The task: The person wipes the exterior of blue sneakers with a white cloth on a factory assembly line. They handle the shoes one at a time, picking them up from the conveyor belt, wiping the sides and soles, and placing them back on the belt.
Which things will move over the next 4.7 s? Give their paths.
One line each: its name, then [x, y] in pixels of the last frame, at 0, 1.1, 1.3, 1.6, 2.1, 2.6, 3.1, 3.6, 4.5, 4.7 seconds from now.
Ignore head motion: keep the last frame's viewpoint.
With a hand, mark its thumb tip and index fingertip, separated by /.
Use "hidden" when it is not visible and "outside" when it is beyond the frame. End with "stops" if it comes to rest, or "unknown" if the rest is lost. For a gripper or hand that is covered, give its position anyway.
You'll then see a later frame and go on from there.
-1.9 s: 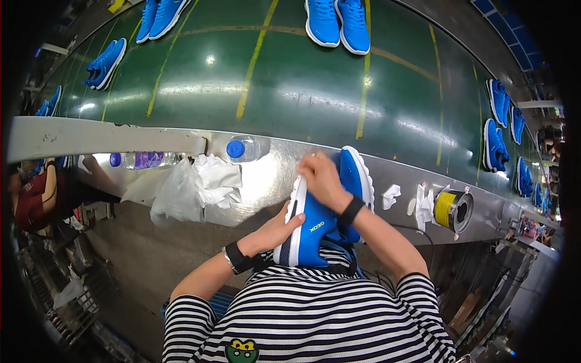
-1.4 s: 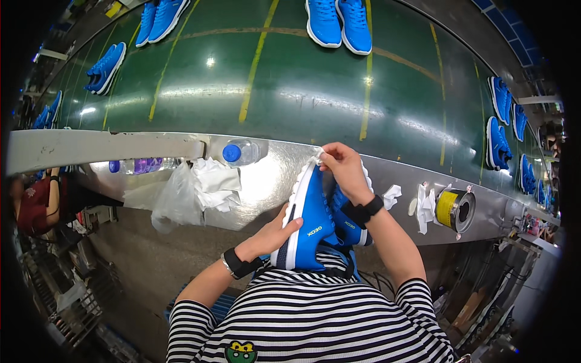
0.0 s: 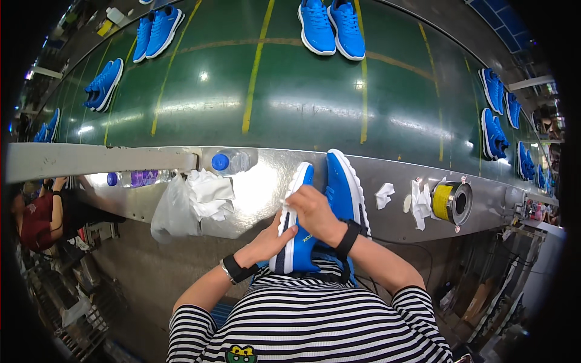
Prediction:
blue sneaker with white sole: [297, 232] [297, 233] [296, 224] [295, 226] [298, 223] [298, 224] [299, 227] [296, 226] [294, 220] [293, 210]
small white wiping cloth: [284, 202] [290, 178] [300, 173] [286, 188] [294, 174] [297, 169] [292, 184] [285, 191] [284, 209] [308, 229]
right hand: [296, 199]/[293, 199] [300, 175]/[297, 173] [309, 176]/[307, 171] [298, 197]/[292, 192] [304, 181]/[300, 178] [304, 168]/[301, 168] [299, 182]/[295, 181] [296, 188]/[292, 186] [294, 207]/[290, 205] [317, 225]/[314, 223]

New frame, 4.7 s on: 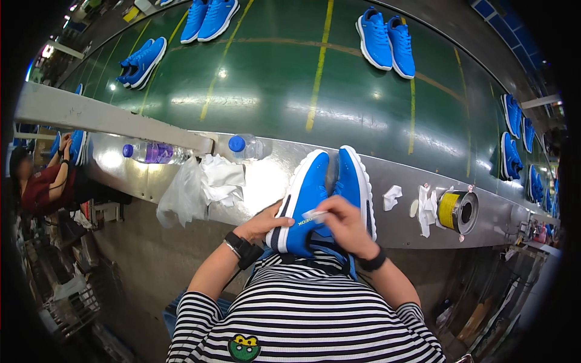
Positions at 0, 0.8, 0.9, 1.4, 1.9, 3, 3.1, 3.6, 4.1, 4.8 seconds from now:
blue sneaker with white sole: [301, 202] [300, 203] [301, 201] [300, 203] [291, 194] [307, 197] [307, 195] [313, 182] [311, 181] [292, 189]
blue sneaker with white sole: [354, 187] [354, 187] [354, 187] [354, 187] [352, 195] [362, 203] [364, 201] [372, 188] [377, 190] [370, 200]
small white wiping cloth: [314, 215] [407, 212] [407, 215] stops
left hand: [294, 222]/[296, 203] [287, 222]/[290, 204] [286, 221]/[290, 204] [286, 219]/[287, 202] [271, 208]/[272, 195] [294, 216]/[299, 208] [295, 213]/[299, 205] [300, 202]/[305, 194] [297, 197]/[302, 185] [277, 205]/[281, 195]
right hand: [323, 215]/[321, 212] [407, 218]/[407, 211] [408, 219]/[408, 213] [407, 226]/[410, 217] [349, 231]/[377, 204] [376, 224]/[371, 205] [379, 220]/[372, 204] [388, 210]/[377, 200] [395, 211]/[382, 202] [389, 227]/[386, 200]

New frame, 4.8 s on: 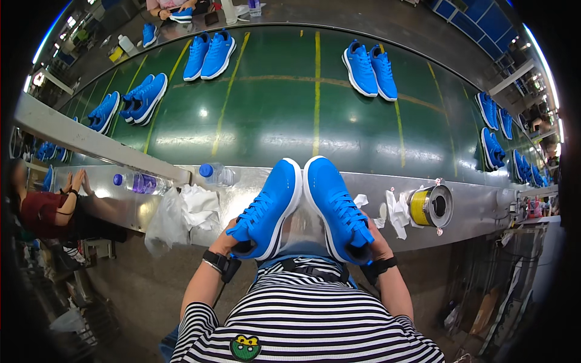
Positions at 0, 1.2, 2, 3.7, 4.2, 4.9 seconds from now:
blue sneaker with white sole: [268, 210] [277, 212] [288, 222] [296, 161] [335, 144] [368, 127]
blue sneaker with white sole: [337, 210] [318, 210] [333, 223] [347, 164] [387, 158] [415, 143]
left hand: [255, 224]/[258, 216] [272, 214]/[265, 199] [267, 245]/[274, 206] [289, 161]/[307, 161] [337, 135]/[349, 136] [362, 116]/[370, 123]
right hand: [357, 232]/[355, 209] [328, 226]/[334, 206] [343, 254]/[347, 215] [365, 167]/[348, 162] [404, 163]/[385, 152] [426, 148]/[412, 132]

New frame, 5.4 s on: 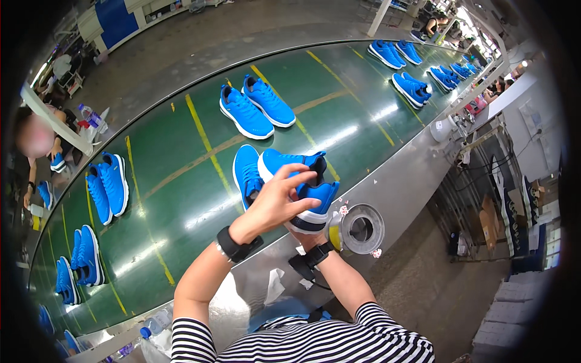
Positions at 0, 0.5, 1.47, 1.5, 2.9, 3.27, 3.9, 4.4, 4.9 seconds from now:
blue sneaker with white sole: [301, 184] [299, 198] [253, 248] [251, 250] [225, 287] [225, 289] [221, 287] [217, 289] [214, 286]
left hand: [311, 202]/[310, 177] [310, 222]/[317, 208] [256, 277]/[258, 259] [254, 282]/[255, 263] [208, 325]/[208, 323] [202, 325]/[199, 326] [193, 327]/[187, 322] [189, 324]/[185, 324] [166, 311]/[167, 310]
right hand: [317, 191]/[296, 180] [311, 214]/[296, 202] [247, 259]/[237, 245] [250, 257]/[236, 248] [237, 294]/[218, 292] [239, 292]/[218, 294] [234, 294]/[208, 294] [231, 295]/[209, 295] [229, 294]/[203, 291]

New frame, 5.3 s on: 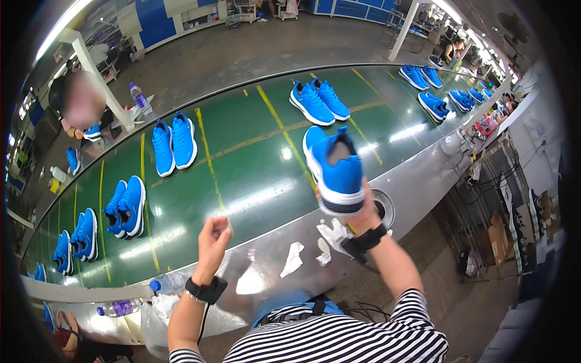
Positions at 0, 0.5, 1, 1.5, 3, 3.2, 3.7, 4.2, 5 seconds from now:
blue sneaker with white sole: [334, 172] [352, 145] [390, 139] stops
small white wiping cloth: [324, 259] [324, 259] [324, 259] [324, 259] [324, 259] [357, 232] [355, 235] [380, 271] [350, 256]
blue sneaker with white sole: [116, 208] [116, 208] [116, 208] [116, 208] [235, 262] [234, 262] [232, 260] [201, 254] [254, 264]
blue sneaker with white sole: [133, 207] [133, 207] [133, 207] [133, 207] [263, 259] [263, 258] [263, 259] [229, 260] [279, 255]
left hand: [228, 230]/[226, 222] [232, 287]/[232, 286] [205, 239]/[201, 243] [143, 233]/[140, 218] [269, 303]/[260, 294] [266, 304]/[259, 292] [256, 301]/[252, 287] [223, 294]/[217, 282] [267, 298]/[262, 286]
right hand: [359, 172]/[330, 170] [362, 138]/[353, 140] [364, 162]/[365, 160] [418, 208]/[416, 205] [351, 245]/[350, 238] [355, 239]/[355, 234] [347, 239]/[350, 234] [374, 267]/[374, 266] [345, 260]/[343, 258]

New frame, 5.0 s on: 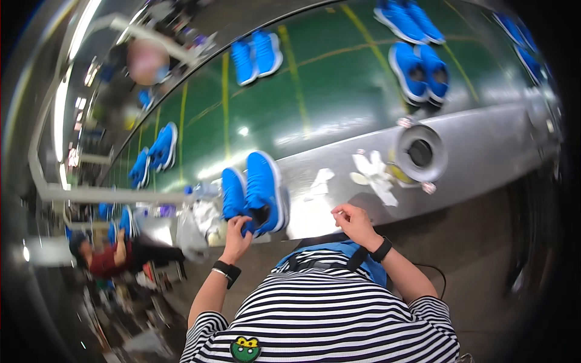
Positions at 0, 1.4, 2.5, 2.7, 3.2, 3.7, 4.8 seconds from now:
blue sneaker with white sole: [234, 195] [245, 193] [227, 200] [223, 202] [223, 200] [234, 206] [234, 205]
blue sneaker with white sole: [265, 192] [284, 181] [268, 189] [265, 189] [254, 186] [265, 192] [268, 187]
left hand: [248, 233]/[246, 219] [257, 212]/[261, 201] [241, 218]/[236, 199] [240, 222]/[224, 199] [245, 225]/[225, 203] [234, 204]/[243, 200] [229, 201]/[243, 202]
right hand: [335, 218]/[334, 216] [307, 199]/[306, 192] [300, 204]/[302, 183] [301, 208]/[302, 182] [292, 212]/[285, 185] [292, 194]/[299, 182] [294, 178]/[295, 179]

